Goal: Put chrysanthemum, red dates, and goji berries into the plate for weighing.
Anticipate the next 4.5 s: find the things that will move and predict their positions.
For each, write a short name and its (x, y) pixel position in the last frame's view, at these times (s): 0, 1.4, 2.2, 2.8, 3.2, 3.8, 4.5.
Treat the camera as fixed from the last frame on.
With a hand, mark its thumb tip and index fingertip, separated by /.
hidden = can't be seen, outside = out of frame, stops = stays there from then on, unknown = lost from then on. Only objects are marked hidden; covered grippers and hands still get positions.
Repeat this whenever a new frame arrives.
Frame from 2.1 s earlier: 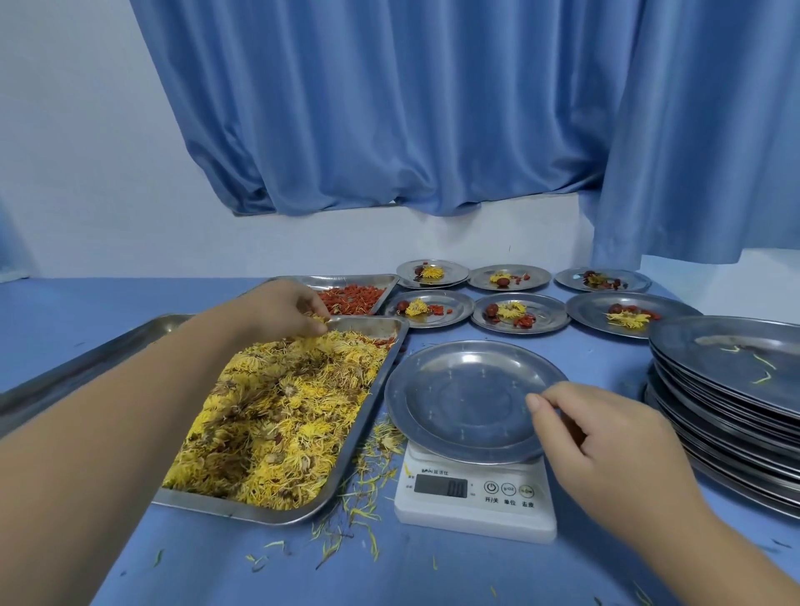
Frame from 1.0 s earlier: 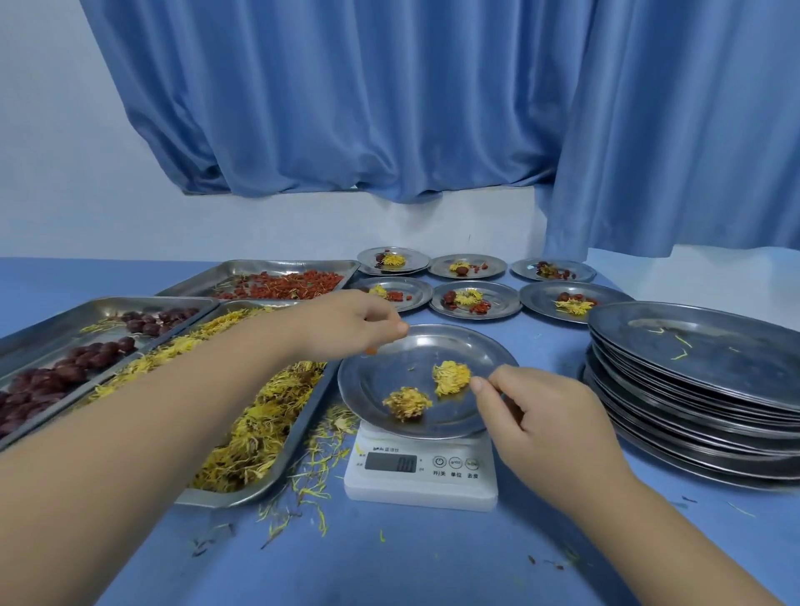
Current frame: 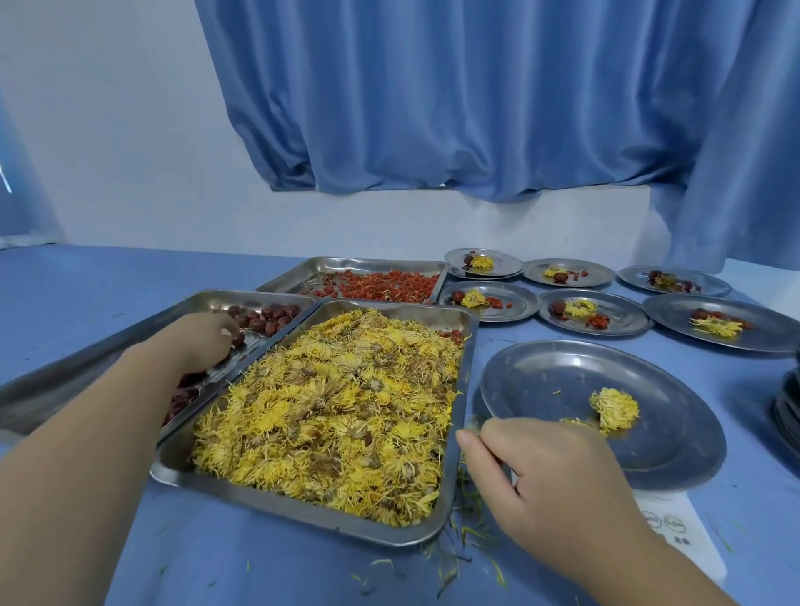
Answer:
dark red date: hidden (292, 328) (555, 407) (565, 408) stops
left hand: (224, 333)/(240, 328) (300, 312)/(311, 303) (570, 388)/(586, 368) (405, 262)/(403, 260) (400, 287)/(415, 290) (396, 294)/(411, 306) (399, 310)/(410, 312)
right hand: (466, 427)/(517, 474) (505, 392)/(560, 460) (663, 306)/(651, 354) (575, 256)/(588, 286) (581, 266)/(582, 291) (585, 259)/(581, 283) (581, 262)/(583, 289)

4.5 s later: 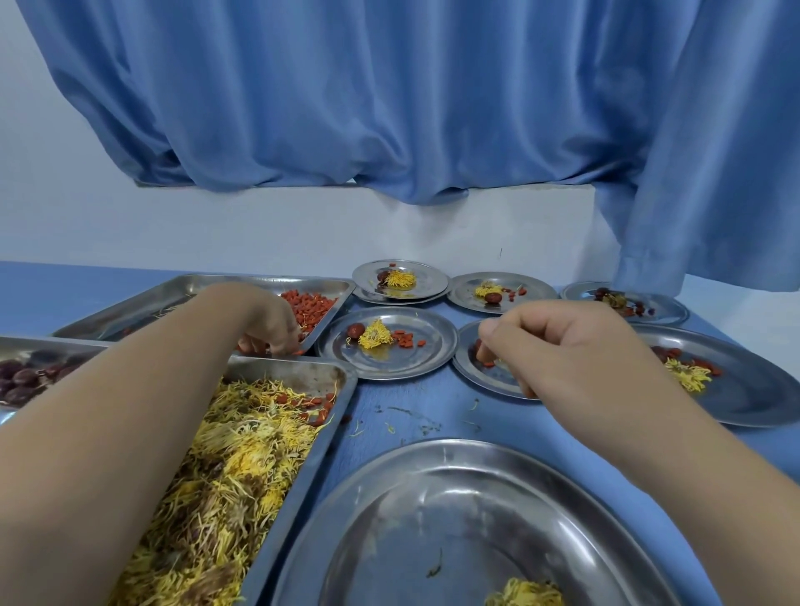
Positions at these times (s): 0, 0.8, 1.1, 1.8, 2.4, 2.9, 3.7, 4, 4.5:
pinch of red goji berries: hidden hidden (282, 345) (322, 315) (446, 530) (432, 561) (426, 559) stops
left hand: (269, 354)/(289, 355) (266, 349)/(283, 361) (264, 343)/(288, 350) (326, 319)/(332, 307) (450, 489)/(488, 500) (440, 529)/(467, 513) (423, 486)/(460, 466) (432, 451)/(449, 452) (447, 523)/(467, 480)
right hand: (478, 319)/(484, 366) (482, 320)/(499, 364) (486, 314)/(500, 357) (503, 306)/(514, 343) (507, 331)/(547, 392) outside outside outside outside

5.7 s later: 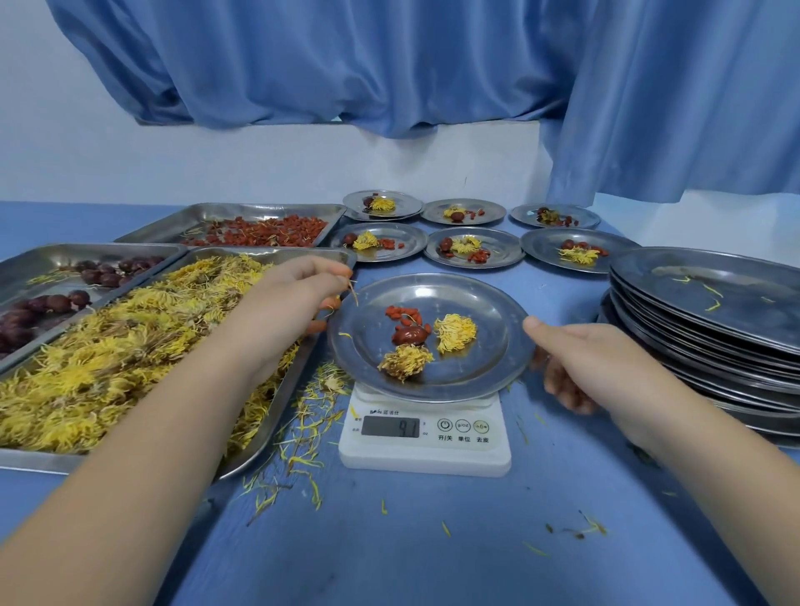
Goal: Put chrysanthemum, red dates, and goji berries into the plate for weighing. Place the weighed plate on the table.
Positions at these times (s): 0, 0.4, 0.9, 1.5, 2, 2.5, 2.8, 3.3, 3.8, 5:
round metal plate: (431, 336) (434, 332) (413, 250) (377, 222) (369, 232) stops
round metal plate: (722, 295) (722, 295) (722, 295) (722, 295) (722, 295) (722, 295) (722, 295) (722, 295) (765, 307) (595, 241)
left hand: (344, 275)/(356, 273) (331, 264)/(346, 259) (267, 226)/(296, 229) (210, 234)/(252, 225) (222, 232)/(259, 223) (262, 221)/(289, 217) (368, 272)/(382, 275) (375, 301)/(388, 305) (374, 300)/(393, 296) (357, 285)/(371, 279)
right hand: (524, 316)/(530, 365) (516, 346)/(524, 352) (468, 255)/(462, 257) (411, 237)/(403, 229) (391, 248)/(392, 245) (382, 225)/(387, 226) (476, 258)/(465, 249) (656, 303)/(660, 277) (670, 310)/(672, 303) (626, 279)/(621, 292)

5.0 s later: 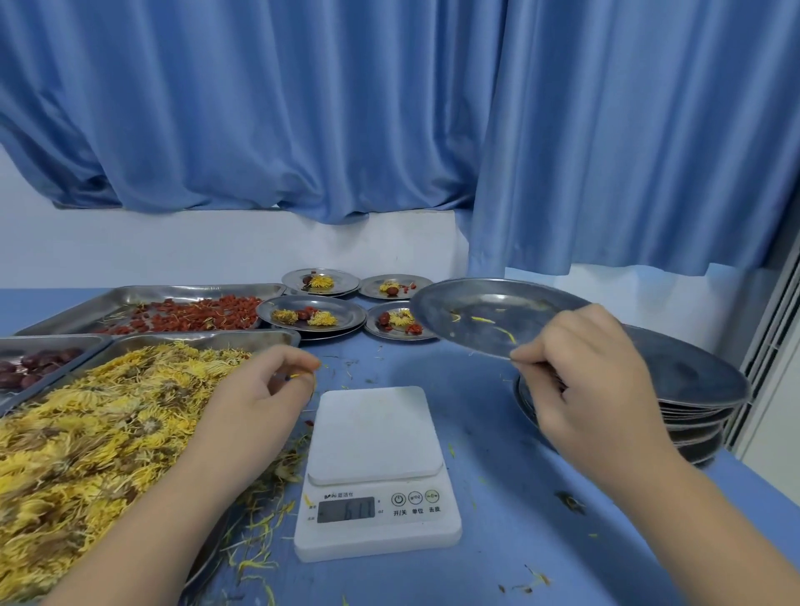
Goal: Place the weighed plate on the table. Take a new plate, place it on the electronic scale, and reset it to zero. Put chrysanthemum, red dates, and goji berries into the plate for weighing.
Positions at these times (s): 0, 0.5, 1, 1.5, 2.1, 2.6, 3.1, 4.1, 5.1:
round metal plate: (506, 319) (385, 392) (386, 413) stops
left hand: (308, 369)/(321, 363) (273, 351)/(280, 335) (278, 354)/(286, 337) (278, 354)/(288, 340) (299, 367)/(312, 360) (302, 369)/(317, 358) (333, 389)/(347, 364) (233, 367)/(251, 346) (200, 364)/(214, 342)
right hand: (530, 352)/(528, 363) (429, 422)/(430, 435) (416, 482)/(405, 485) (414, 469)/(422, 472) (431, 543)/(429, 496) (485, 467)/(497, 489) (483, 453)/(482, 474) (428, 419)/(422, 442) (428, 423)/(419, 445)

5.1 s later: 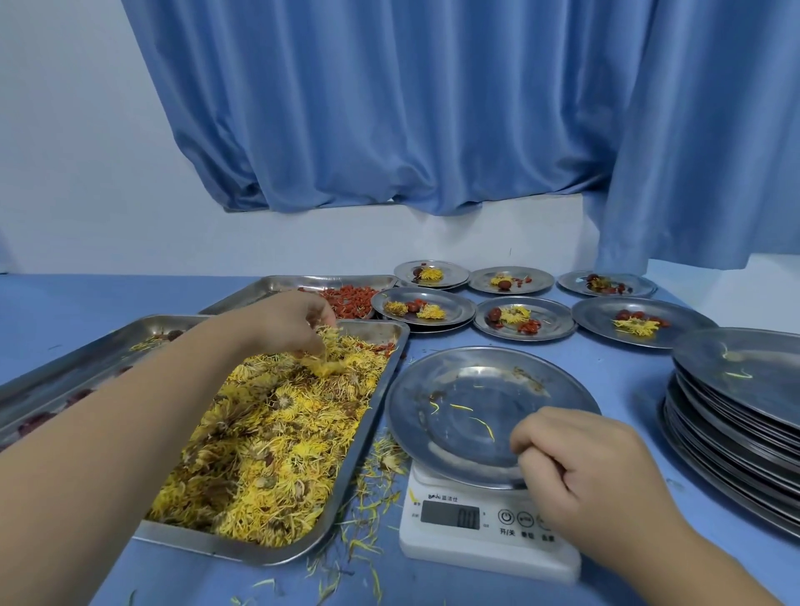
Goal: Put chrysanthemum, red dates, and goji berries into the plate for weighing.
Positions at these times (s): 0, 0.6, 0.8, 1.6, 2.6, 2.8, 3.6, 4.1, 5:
bunch of yellow chrysanthemums: (322, 350) (323, 339) (344, 319) (476, 416) stops
dark red date: hidden hidden hidden hidden hidden hidden (182, 340) (388, 340) (432, 399)
left hand: (322, 351)/(334, 332) (331, 356)/(328, 339) (357, 327)/(353, 319) (491, 356)/(481, 360) (151, 335)/(150, 356) (145, 377)/(164, 382) (175, 350)/(188, 339) (391, 337)/(399, 324) (347, 264)/(354, 269)
right hand: (544, 443)/(532, 465) (543, 447)/(535, 468) (549, 441)/(537, 463) (582, 432)/(565, 452) (311, 467)/(295, 451) (317, 467)/(304, 455) (346, 440)/(328, 446) (535, 366)/(519, 350) (481, 259)/(473, 259)

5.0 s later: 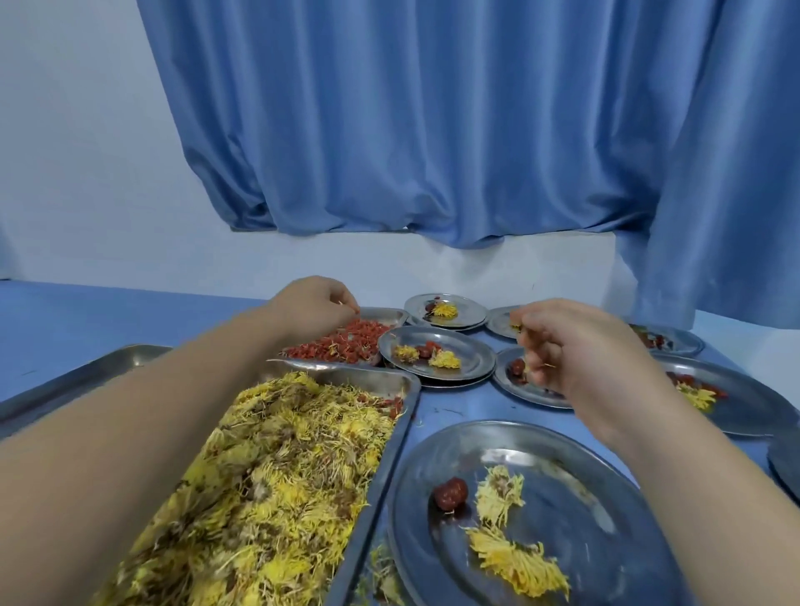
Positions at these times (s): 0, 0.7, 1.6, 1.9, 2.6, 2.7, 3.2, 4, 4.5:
pinch of red goji berries: hidden hidden (330, 331) (332, 335) (380, 330) (404, 340) (476, 426) (467, 486) (467, 486)
left hand: (353, 309)/(360, 315) (327, 343)/(338, 335) (336, 349)/(343, 336) (325, 344)/(332, 341) (376, 332)/(388, 331) (401, 341)/(416, 340) (492, 414)/(507, 417) (463, 404)/(491, 389) (484, 416)/(510, 400)
right hand: (517, 321)/(507, 322) (508, 351)/(501, 358) (520, 345)/(514, 354) (520, 344)/(516, 352) (523, 346)/(516, 359) (525, 339)/(518, 351) (509, 338)/(502, 353) (563, 361)/(562, 390) (659, 533)/(665, 557)

